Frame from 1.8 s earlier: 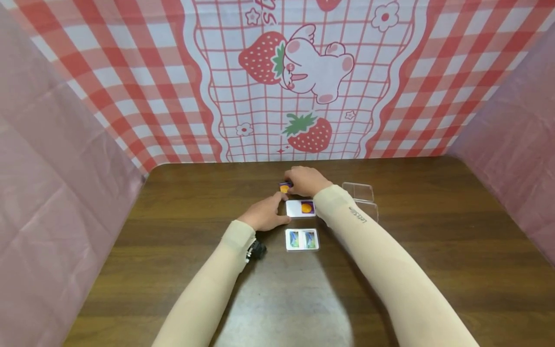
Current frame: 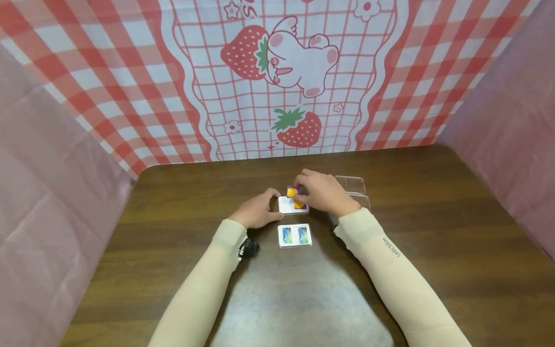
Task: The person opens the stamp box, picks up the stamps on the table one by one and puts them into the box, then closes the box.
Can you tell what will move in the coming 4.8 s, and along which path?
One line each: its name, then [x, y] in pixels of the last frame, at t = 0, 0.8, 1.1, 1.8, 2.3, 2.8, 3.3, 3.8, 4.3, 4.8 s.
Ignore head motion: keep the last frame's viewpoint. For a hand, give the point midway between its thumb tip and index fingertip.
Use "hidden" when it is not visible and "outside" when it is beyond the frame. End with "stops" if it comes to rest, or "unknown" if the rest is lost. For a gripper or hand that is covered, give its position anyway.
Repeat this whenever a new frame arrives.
orange and purple stamp: [293, 192] [289, 200] [286, 203] stops
right hand: [299, 194] [295, 201] [293, 203] [292, 204] [292, 204] [296, 198] [305, 190] [313, 182] [350, 177] [361, 187]

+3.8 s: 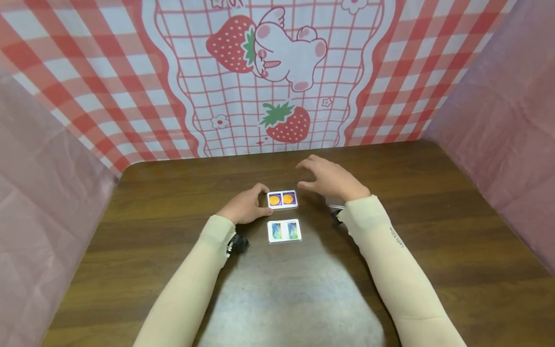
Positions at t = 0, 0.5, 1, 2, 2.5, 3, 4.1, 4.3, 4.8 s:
clear plastic lid: [339, 179] [339, 179] [338, 180] [336, 180] [334, 177] [297, 171] [286, 192] [283, 198] [284, 200]
right hand: [303, 177] [340, 172] [350, 183] [349, 185] [347, 180] [314, 173] [301, 195] [299, 197] [297, 201]

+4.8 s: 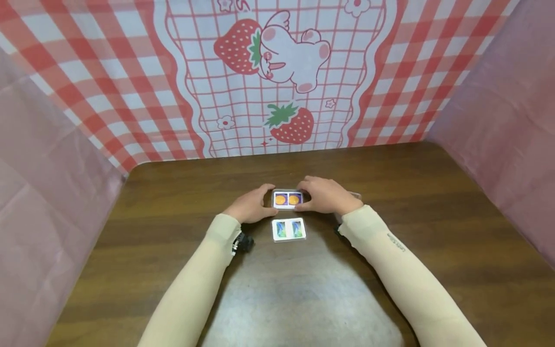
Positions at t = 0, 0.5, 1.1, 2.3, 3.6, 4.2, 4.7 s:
white stamp tray with green-blue stamps: [289, 229] [289, 229] [289, 229] [289, 228] [288, 216] stops
clear plastic lid: [343, 201] [343, 201] [343, 201] [343, 201] [313, 173] [308, 184] [307, 186]
left hand: [282, 197] [283, 200] [281, 193] [284, 230] [282, 217] stops
right hand: [301, 200] [302, 198] [318, 189] [330, 183] [325, 180] [318, 189] [318, 191]

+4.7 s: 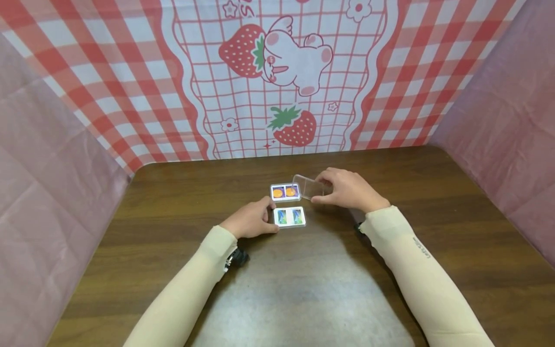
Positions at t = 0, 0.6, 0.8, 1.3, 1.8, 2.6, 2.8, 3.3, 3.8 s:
clear plastic lid: [309, 188] [306, 189] [300, 192] [294, 207] [290, 214] stops
right hand: [319, 192] [316, 193] [310, 196] [306, 208] [303, 212] [300, 214] [303, 208] [310, 199] [312, 198]

